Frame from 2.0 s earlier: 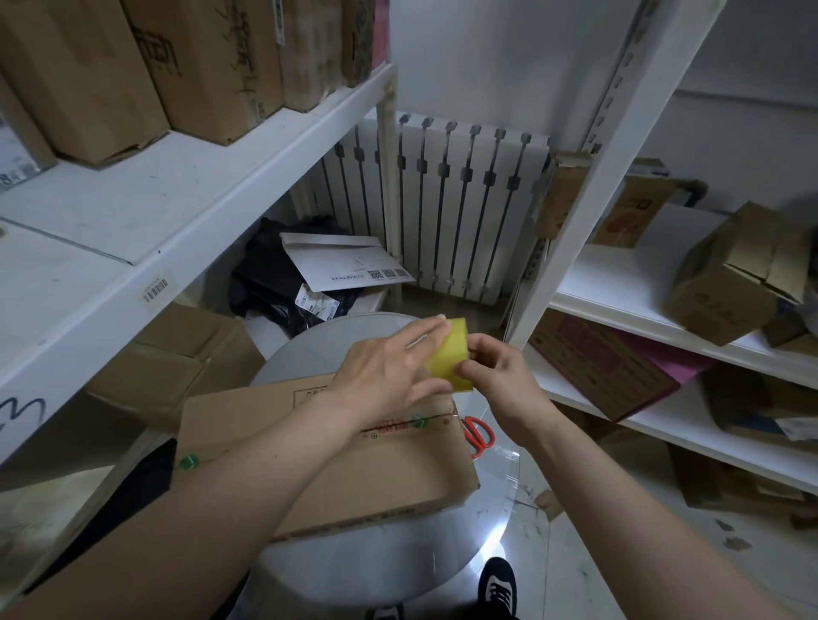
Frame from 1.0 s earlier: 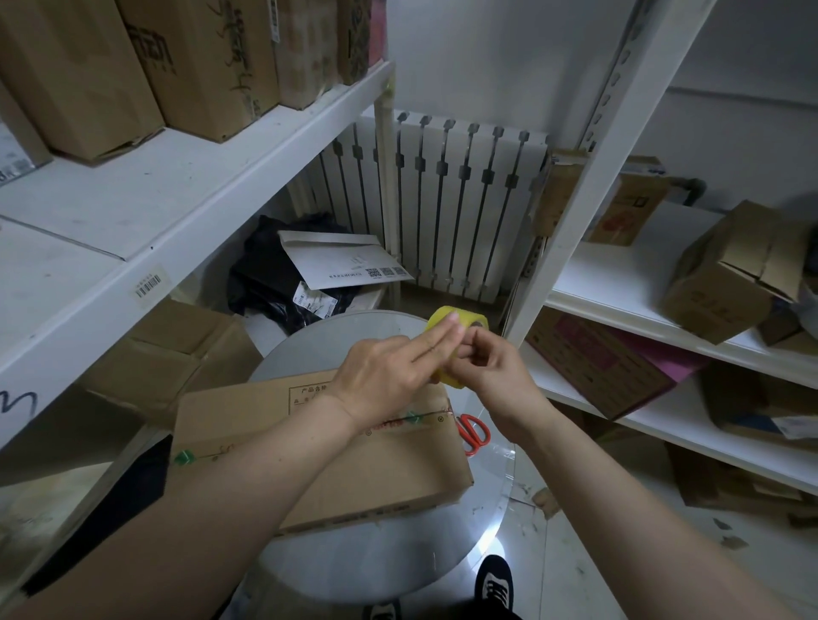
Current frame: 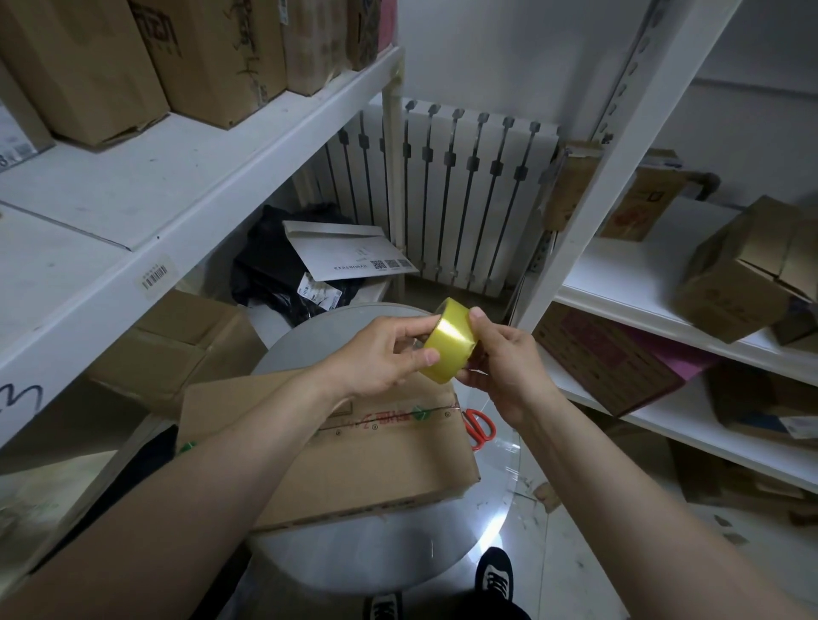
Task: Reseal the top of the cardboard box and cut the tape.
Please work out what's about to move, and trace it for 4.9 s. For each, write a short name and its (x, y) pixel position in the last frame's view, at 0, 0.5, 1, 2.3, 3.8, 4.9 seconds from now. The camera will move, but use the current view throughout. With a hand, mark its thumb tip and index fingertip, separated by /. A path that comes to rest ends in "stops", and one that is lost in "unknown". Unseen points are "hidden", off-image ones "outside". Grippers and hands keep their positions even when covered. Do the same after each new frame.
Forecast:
yellow roll of packing tape: (449, 340) (445, 334) (443, 331) (430, 355) (420, 361) (417, 369)
left hand: (439, 355)/(455, 318) (437, 347)/(444, 341) (439, 340)/(446, 328) (419, 359)/(426, 352) (400, 325)/(410, 363) (415, 369)/(422, 352)
right hand: (472, 308)/(451, 335) (449, 329)/(441, 325) (453, 316)/(455, 330) (445, 330)/(434, 340) (449, 325)/(427, 335) (426, 343)/(413, 352)

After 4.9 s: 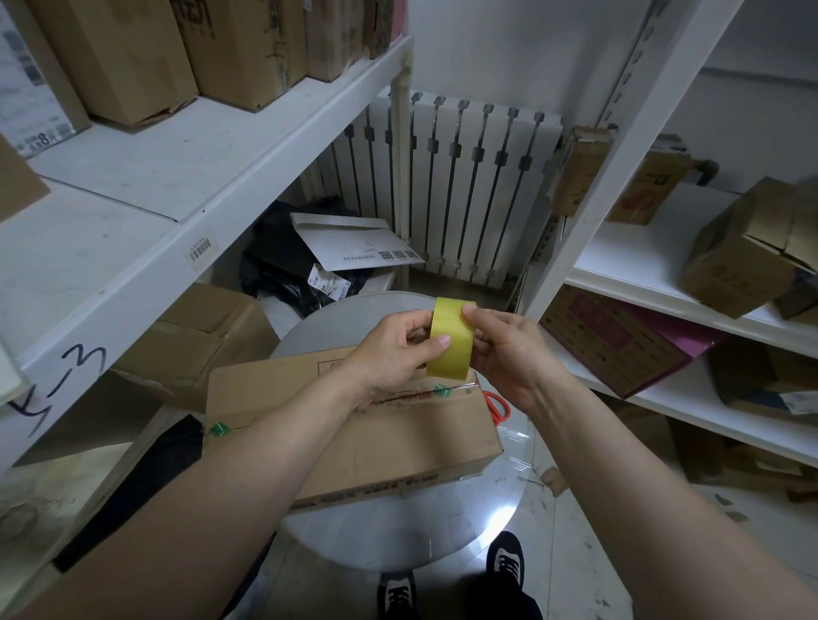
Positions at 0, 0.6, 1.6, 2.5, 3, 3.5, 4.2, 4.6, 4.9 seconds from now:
yellow roll of packing tape: (451, 337) (451, 322) (444, 321) (425, 334) (416, 326) (413, 324) (423, 335) (412, 338) (403, 343)
left hand: (449, 338)/(453, 322) (454, 332)/(456, 318) (444, 334)/(445, 319) (426, 304)/(431, 326) (413, 322)/(415, 308) (403, 315)/(411, 306) (389, 327)/(419, 269) (382, 307)/(402, 275) (375, 314)/(395, 290)
right hand: (460, 312)/(448, 320) (463, 310)/(443, 306) (458, 333)/(433, 313) (432, 316)/(418, 320) (423, 307)/(411, 305) (421, 334)/(407, 303) (419, 327)/(406, 318) (421, 354)/(404, 315) (420, 364)/(398, 316)

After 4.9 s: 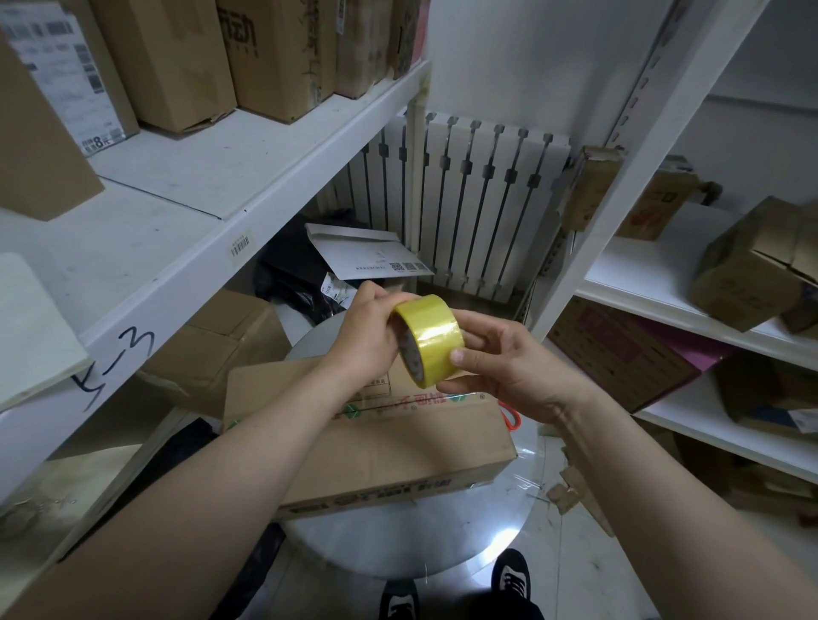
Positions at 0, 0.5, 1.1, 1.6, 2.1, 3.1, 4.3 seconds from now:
yellow roll of packing tape: (428, 340) (431, 336) (442, 337) (436, 333) (436, 332) (448, 333) (440, 330)
left hand: (400, 313)/(419, 291) (410, 321)/(414, 270) (415, 308)/(426, 286) (405, 315)/(417, 289) (409, 312)/(419, 292) (453, 310)/(445, 302) (424, 291)/(437, 315)
right hand: (448, 358)/(425, 313) (448, 332)/(429, 310) (455, 353)/(435, 307) (453, 345)/(436, 305) (454, 326)/(437, 315) (464, 343)/(442, 306) (454, 341)/(435, 309)

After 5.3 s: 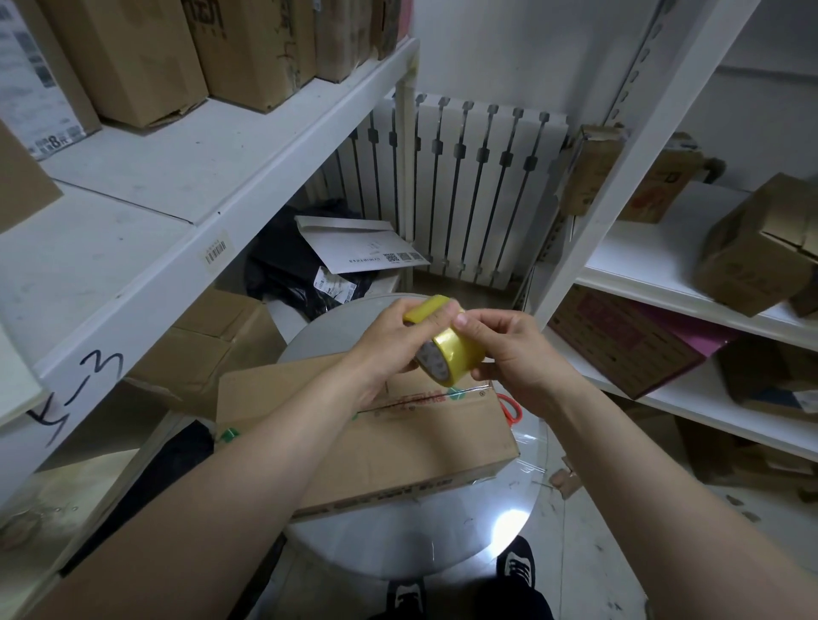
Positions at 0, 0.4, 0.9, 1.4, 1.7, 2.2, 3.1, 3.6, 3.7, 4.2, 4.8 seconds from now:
yellow roll of packing tape: (445, 341) (440, 341) (438, 336) (434, 339) (429, 346) (427, 343) (424, 345) (432, 349) (431, 355) (451, 367) (454, 361)
left hand: (456, 292)/(442, 305) (446, 297)/(445, 317) (429, 291)/(440, 312) (423, 295)/(436, 318) (417, 299)/(434, 328) (409, 298)/(438, 327) (405, 303)/(439, 338) (403, 296)/(405, 289) (452, 340)/(450, 300) (431, 346)/(426, 346) (453, 347)/(439, 344)
right hand: (453, 317)/(442, 333) (457, 334)/(432, 321) (455, 346)/(427, 313) (447, 334)/(424, 323) (452, 361)/(422, 321) (456, 360)/(422, 336) (449, 358)/(419, 342) (457, 380)/(419, 351) (458, 380)/(422, 350) (456, 309)/(459, 345) (468, 297)/(457, 334)

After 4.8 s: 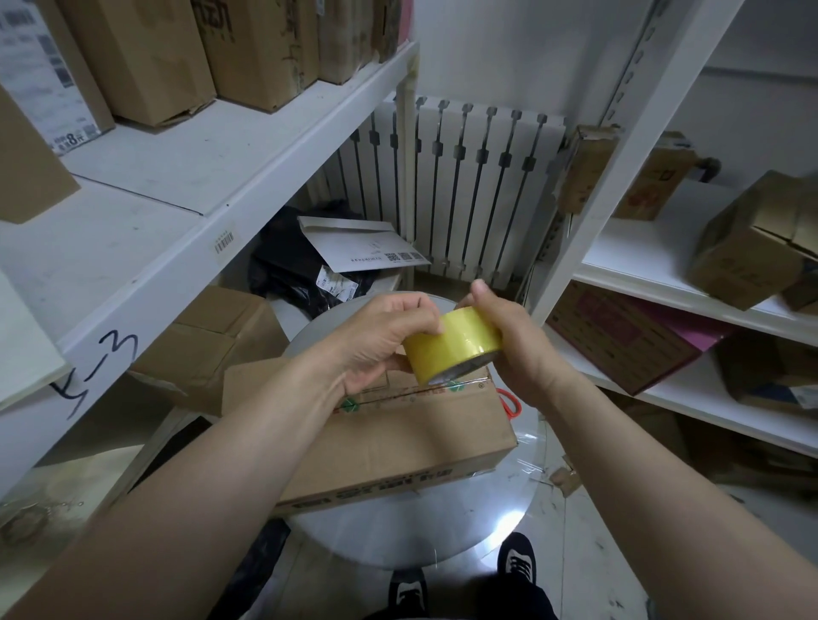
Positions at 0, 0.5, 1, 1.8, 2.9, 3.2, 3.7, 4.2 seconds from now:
yellow roll of packing tape: (451, 345) (453, 344) (451, 353) (467, 359) (443, 338) (444, 333) (448, 323) (455, 320)
left hand: (451, 331)/(437, 328) (446, 335)/(440, 333) (450, 342)/(457, 340) (443, 366)/(467, 353) (445, 321)/(439, 326) (435, 330)/(442, 325) (450, 310)/(457, 311) (468, 301)/(448, 324)
right hand: (465, 284)/(454, 320) (471, 282)/(475, 320) (461, 289)/(471, 330) (473, 296)/(485, 331) (462, 284)/(435, 291) (463, 275)/(436, 282) (482, 283)/(457, 283) (474, 279)/(451, 278)

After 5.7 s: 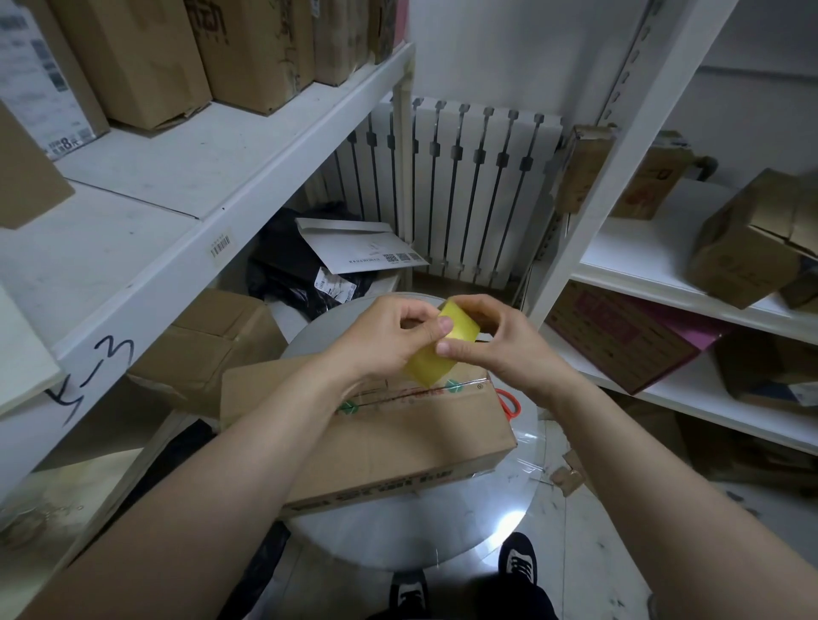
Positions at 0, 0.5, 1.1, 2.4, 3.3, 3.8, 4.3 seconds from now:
left hand: (451, 318)/(452, 335) (425, 325)/(442, 340) (413, 306)/(435, 316) (435, 363)/(447, 336) (425, 358)/(449, 310) (424, 351)/(451, 303) (420, 347)/(448, 300)
right hand: (433, 345)/(444, 304) (473, 318)/(482, 334) (473, 350)/(470, 347) (440, 360)/(429, 355) (469, 358)/(456, 350) (465, 358)/(453, 344) (467, 365)/(449, 349)

